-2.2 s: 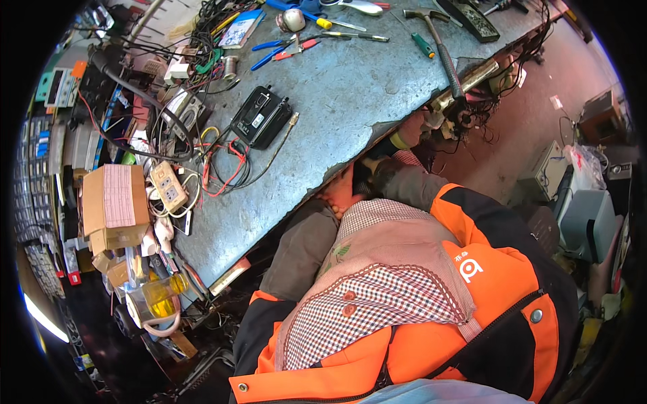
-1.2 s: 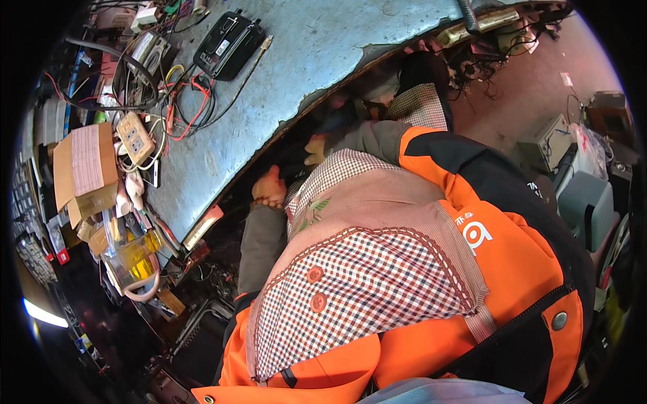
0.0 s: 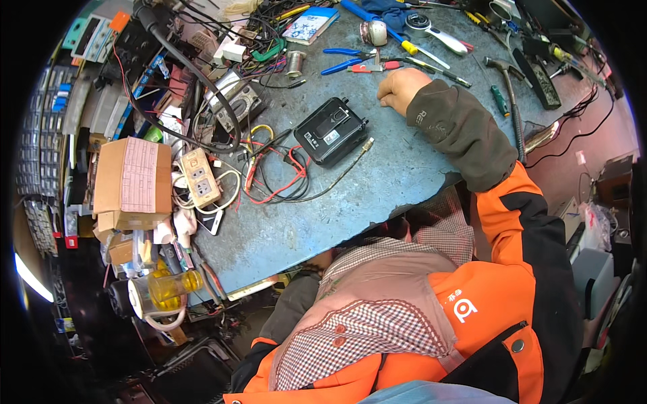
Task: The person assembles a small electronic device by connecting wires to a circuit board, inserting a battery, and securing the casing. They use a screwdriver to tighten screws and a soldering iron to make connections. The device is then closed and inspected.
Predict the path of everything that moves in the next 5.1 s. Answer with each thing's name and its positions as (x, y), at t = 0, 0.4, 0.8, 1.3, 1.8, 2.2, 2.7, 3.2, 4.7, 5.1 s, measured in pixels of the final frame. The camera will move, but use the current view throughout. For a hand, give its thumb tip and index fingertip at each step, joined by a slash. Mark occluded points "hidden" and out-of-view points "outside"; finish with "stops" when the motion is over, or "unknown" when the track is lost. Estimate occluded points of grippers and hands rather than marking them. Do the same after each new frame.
small black radio: (331, 131) (331, 131) (331, 131) (331, 131) (331, 131) (331, 131) (331, 131) (331, 131) (335, 122) (334, 118)
analog multimeter: (235, 99) (235, 99) (235, 99) (235, 99) (228, 86) (195, 101) (230, 90) (230, 101) stops
solder wire spool: (295, 64) (295, 64) (295, 64) (295, 64) (295, 64) (295, 64) (295, 64) (261, 56) (286, 76) (286, 76)
blue-handled cutters: (354, 59) (354, 59) (354, 59) (354, 59) (354, 59) (354, 59) (354, 59) (377, 64) (384, 39) (384, 39)
red USB flash drive: (372, 68) (372, 68) (372, 68) (372, 68) (372, 68) (372, 68) (362, 67) (389, 71) (402, 53) (402, 53)
small white flux jar: (374, 33) (374, 33) (374, 33) (374, 33) (374, 33) (374, 33) (374, 33) (374, 33) (354, 25) (354, 25)
left hand: (338, 255)/(328, 236) (330, 261)/(321, 243) (366, 269)/(363, 255) (279, 124)/(259, 113) (253, 94)/(205, 94) (182, 98)/(186, 98) (261, 101)/(231, 84) (266, 63)/(259, 73) (355, 144)/(322, 99) (353, 133)/(319, 95)
right hand: (383, 103)/(381, 96) (383, 102)/(385, 98) (379, 104)/(372, 100) (378, 107)/(363, 101) (389, 98)/(379, 97) (399, 104)/(386, 103) (386, 79)/(368, 68) (398, 65)/(386, 56) (369, 100)/(365, 97) (373, 111)/(365, 111)

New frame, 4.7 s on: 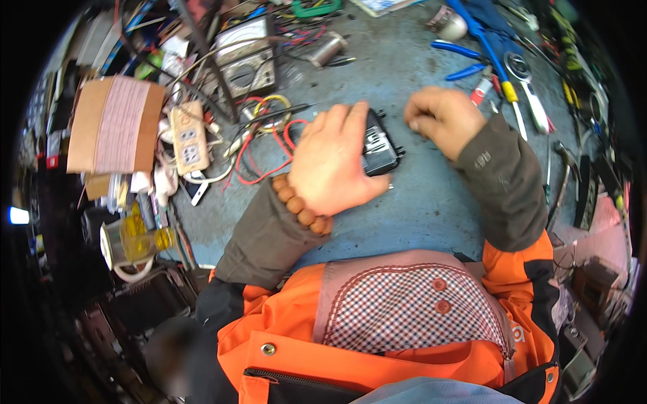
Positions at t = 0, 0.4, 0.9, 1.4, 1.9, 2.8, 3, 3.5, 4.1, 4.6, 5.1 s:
small black radio: (368, 144) (368, 134) (367, 124) (359, 136) (358, 148) (358, 151) (357, 151) (363, 153) (385, 183) (382, 184) (373, 175)
left hand: (378, 175)/(362, 105) (382, 163)/(361, 99) (390, 158)/(345, 81) (382, 175)/(339, 93) (376, 192)/(354, 102) (370, 191)/(348, 105) (372, 193)/(350, 104) (378, 195)/(351, 106) (376, 215)/(387, 139) (372, 215)/(385, 149) (368, 207)/(369, 136)
right hand: (417, 124)/(413, 118) (414, 141)/(406, 135) (409, 113)/(391, 110) (403, 162)/(370, 95) (380, 190)/(358, 108) (379, 192)/(355, 112) (377, 192)/(355, 112) (389, 194)/(358, 111) (414, 115)/(394, 111) (417, 108)/(406, 102) (428, 96)/(423, 88)

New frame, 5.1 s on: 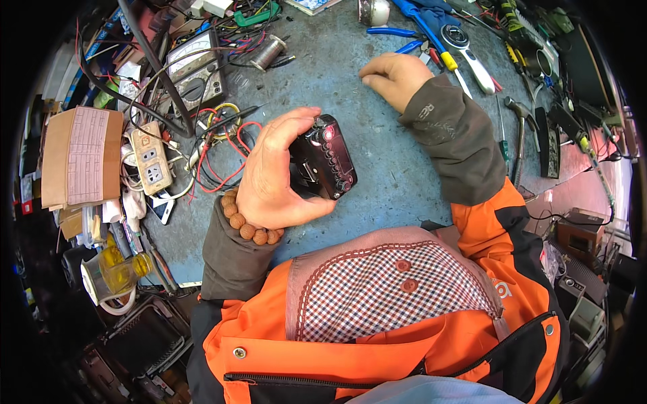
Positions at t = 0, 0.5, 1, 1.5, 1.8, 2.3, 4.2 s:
small black radio: (323, 158) (326, 158) (327, 160) (330, 161) (330, 161) (330, 156) (311, 144)
left hand: (326, 192)/(312, 120) (330, 190)/(316, 118) (330, 192)/(318, 120) (331, 196)/(325, 122) (332, 191)/(326, 121) (332, 189)/(319, 106) (321, 176)/(295, 101)
right hand: (370, 80)/(365, 73) (358, 93)/(355, 85) (367, 98)/(356, 89) (372, 102)/(362, 92) (376, 101)/(364, 92) (346, 115)/(354, 101) (339, 168)/(314, 121)

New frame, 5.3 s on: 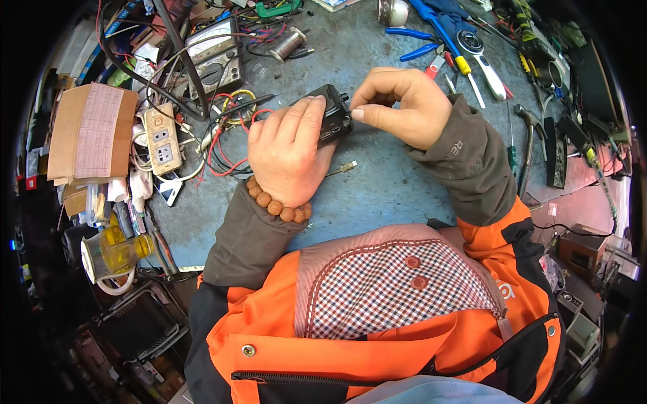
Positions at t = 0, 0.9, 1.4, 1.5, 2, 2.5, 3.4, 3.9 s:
left hand: (325, 135)/(322, 98) (336, 136)/(333, 100) (331, 138)/(331, 102) (331, 138)/(332, 102) (333, 142)/(333, 102) (332, 143)/(333, 103) (333, 141)/(334, 104) (329, 140)/(326, 98)
right hand: (356, 115)/(357, 111) (359, 119)/(361, 122) (361, 120)/(362, 122) (362, 119)/(362, 119) (365, 122)/(367, 119) (365, 124)/(367, 118) (366, 118)/(369, 113) (365, 122)/(356, 97)

